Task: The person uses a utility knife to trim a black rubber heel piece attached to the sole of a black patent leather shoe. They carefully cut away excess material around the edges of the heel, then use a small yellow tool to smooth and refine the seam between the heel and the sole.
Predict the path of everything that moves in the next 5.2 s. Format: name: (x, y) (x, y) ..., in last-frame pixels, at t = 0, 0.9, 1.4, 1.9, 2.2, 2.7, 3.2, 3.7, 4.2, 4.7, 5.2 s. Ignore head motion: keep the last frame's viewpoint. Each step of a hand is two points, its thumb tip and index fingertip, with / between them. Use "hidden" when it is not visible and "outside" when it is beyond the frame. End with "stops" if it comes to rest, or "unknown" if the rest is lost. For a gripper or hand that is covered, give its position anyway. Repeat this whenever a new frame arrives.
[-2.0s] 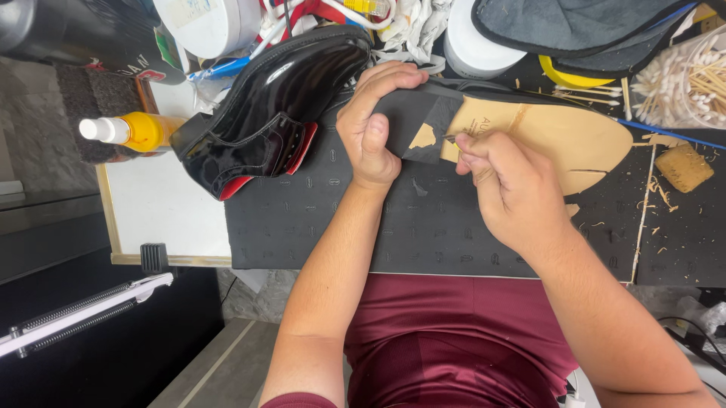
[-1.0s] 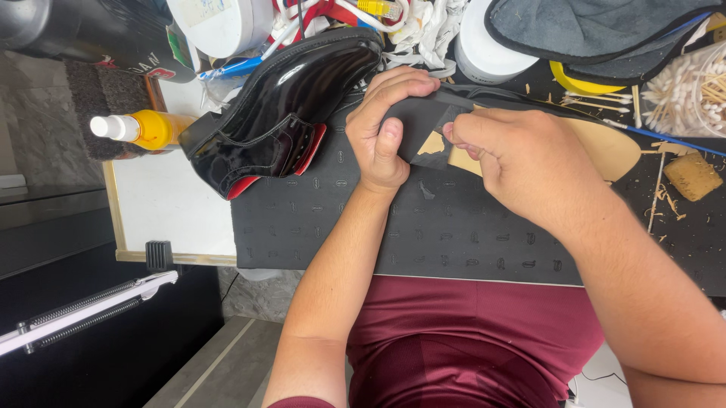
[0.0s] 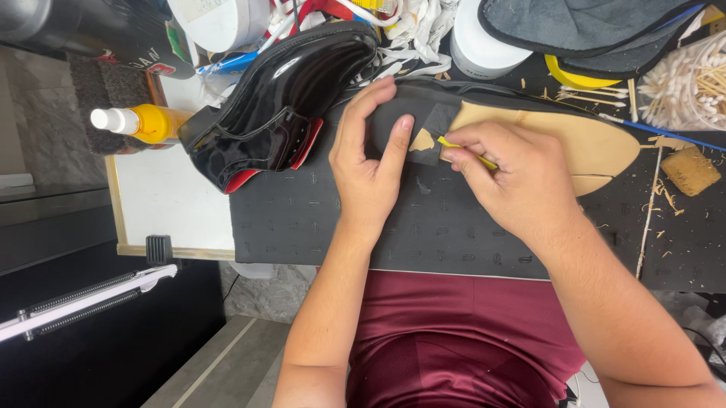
small yellow utility knife: (465, 152) (450, 158) (439, 155) (437, 144) (436, 139) (436, 138) (435, 140) (441, 132) (439, 137) (445, 130) (438, 137)
left hand: (409, 119)/(391, 89) (417, 152)/(401, 156) (411, 145)/(397, 141) (415, 141)/(381, 135) (417, 141)/(379, 133) (418, 138)/(380, 131) (420, 137)/(380, 132) (422, 136)/(382, 128) stops
right hand: (452, 152)/(454, 140) (457, 174)/(453, 161) (451, 164)/(442, 148) (448, 154)/(439, 139) (444, 150)/(441, 134) (446, 148)/(437, 134) (453, 152)/(440, 141) (456, 138)/(450, 133) (455, 146)/(444, 141) (472, 140)/(456, 130) (461, 147)/(446, 141)

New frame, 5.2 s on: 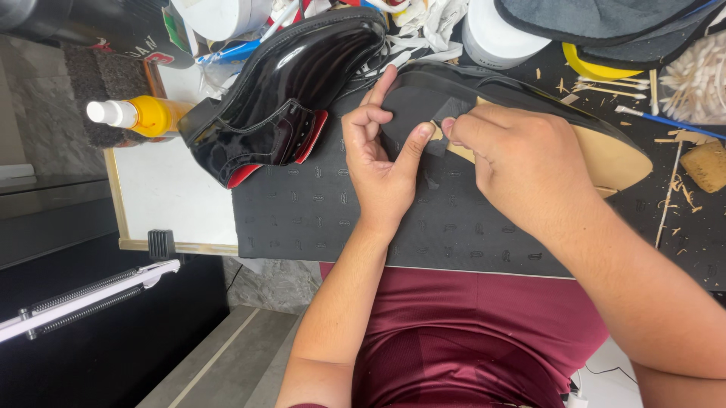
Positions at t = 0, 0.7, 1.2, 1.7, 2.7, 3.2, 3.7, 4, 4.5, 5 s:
black patent shoe with tan sole: (514, 127) (519, 120) (524, 123) (519, 118) (534, 119) stops
small yellow utility knife: (445, 128) (465, 115) (467, 114) (459, 109) (468, 134) (475, 128) (471, 131) (468, 133) (477, 125) (468, 131)
left hand: (430, 126)/(389, 116) (437, 127)/(435, 115) (445, 109)/(437, 106) (439, 100)/(443, 93) (450, 137)/(461, 118) (446, 125)/(445, 130) (442, 124)/(451, 129) (439, 125)/(447, 132) (437, 125)/(449, 128) (440, 126)/(449, 125)
right hand: (468, 139)/(453, 132) (476, 128)/(480, 127) (477, 125)/(477, 125) (484, 117)/(480, 119) (492, 137)/(481, 133) (493, 130)/(489, 131) (501, 133)/(484, 131) (503, 140)/(484, 136) (515, 135)/(497, 128) (502, 134)/(480, 130)

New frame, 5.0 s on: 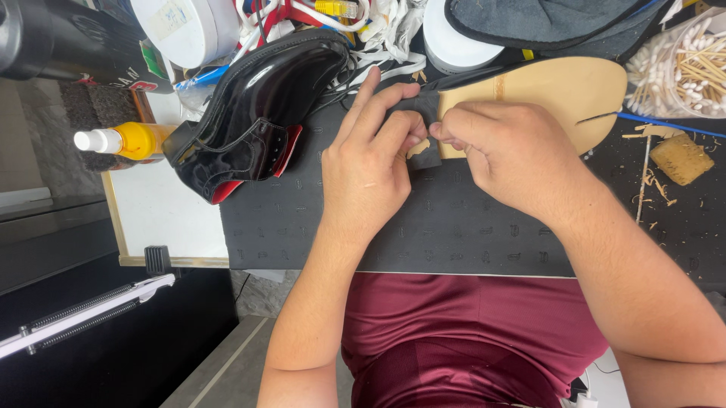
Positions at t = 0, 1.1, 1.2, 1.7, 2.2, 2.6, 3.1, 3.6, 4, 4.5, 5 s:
left hand: (406, 131)/(412, 130) (439, 176)/(395, 94) (437, 175)/(394, 100) (437, 173)/(394, 101) (436, 172)/(396, 100) (436, 174)/(398, 103) (435, 178)/(400, 105) (434, 176)/(397, 104) (432, 173)/(395, 99) stops
right hand: (465, 135)/(444, 132) (462, 131)/(437, 124) (464, 131)/(436, 122) (443, 131)/(436, 131) (434, 138)/(438, 133) (435, 143)/(438, 134) (440, 145)/(442, 137) (450, 150)/(443, 138) (457, 141)/(453, 135) (437, 132)/(434, 129) (440, 132)/(446, 127)

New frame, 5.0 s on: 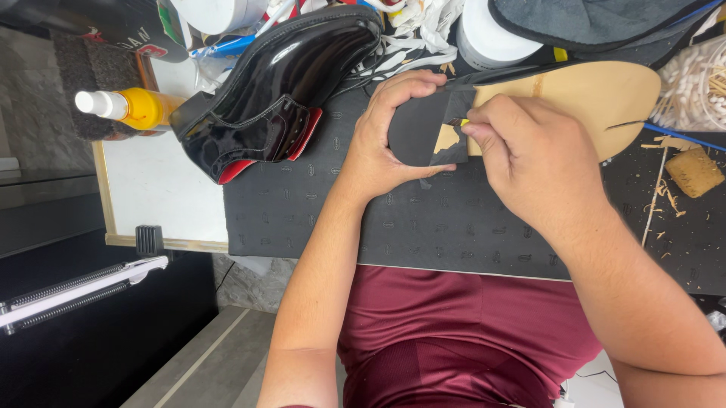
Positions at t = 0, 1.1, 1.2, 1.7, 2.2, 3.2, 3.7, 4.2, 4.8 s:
right hand: (474, 131)/(483, 126) (465, 134)/(473, 129) (466, 134)/(473, 130) (468, 144)/(483, 141) (478, 135)/(490, 132) (469, 134)/(473, 132) (468, 140)/(473, 136) (466, 139)/(485, 143) (484, 134)/(495, 136)

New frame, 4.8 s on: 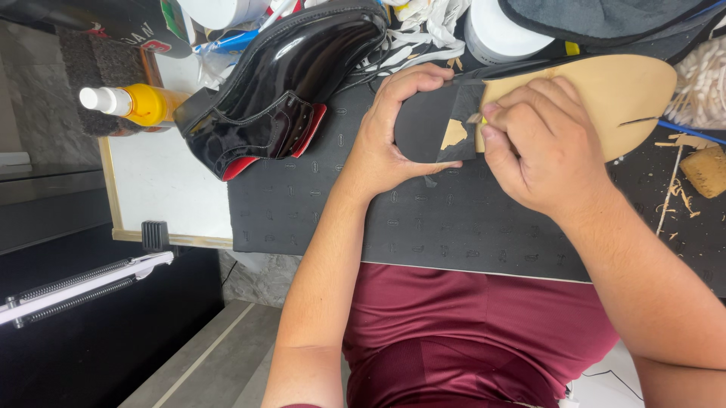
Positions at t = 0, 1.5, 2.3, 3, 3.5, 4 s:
small yellow utility knife: (482, 119) (468, 129) (475, 130) (465, 117) (462, 124) (466, 130)
right hand: (488, 128)/(500, 130) (468, 135)/(491, 143) (483, 135)/(496, 142) (473, 124)/(478, 129) (469, 134)/(475, 137) (475, 155)/(476, 137)

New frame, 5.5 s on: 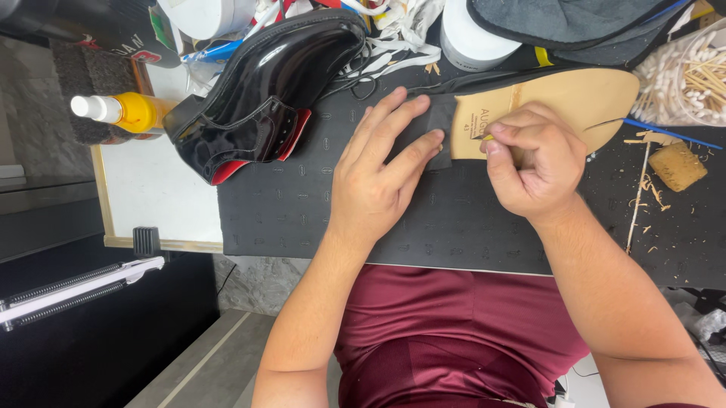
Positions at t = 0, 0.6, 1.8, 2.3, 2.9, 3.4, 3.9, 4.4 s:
black patent shoe with tan sole: (505, 120) (516, 134) (502, 135) stops
small yellow utility knife: (487, 138) (476, 153) (439, 169) stops
left hand: (437, 152)/(440, 133) (428, 145)/(430, 138) (413, 165)/(416, 167) (417, 168)/(417, 175) stops
right hand: (492, 133)/(500, 135) (477, 161)/(481, 147) (441, 179)/(444, 166) (439, 180)/(444, 171) (440, 180)/(445, 176) (440, 183)/(447, 180) (444, 183)/(452, 179) (438, 182)/(446, 177)

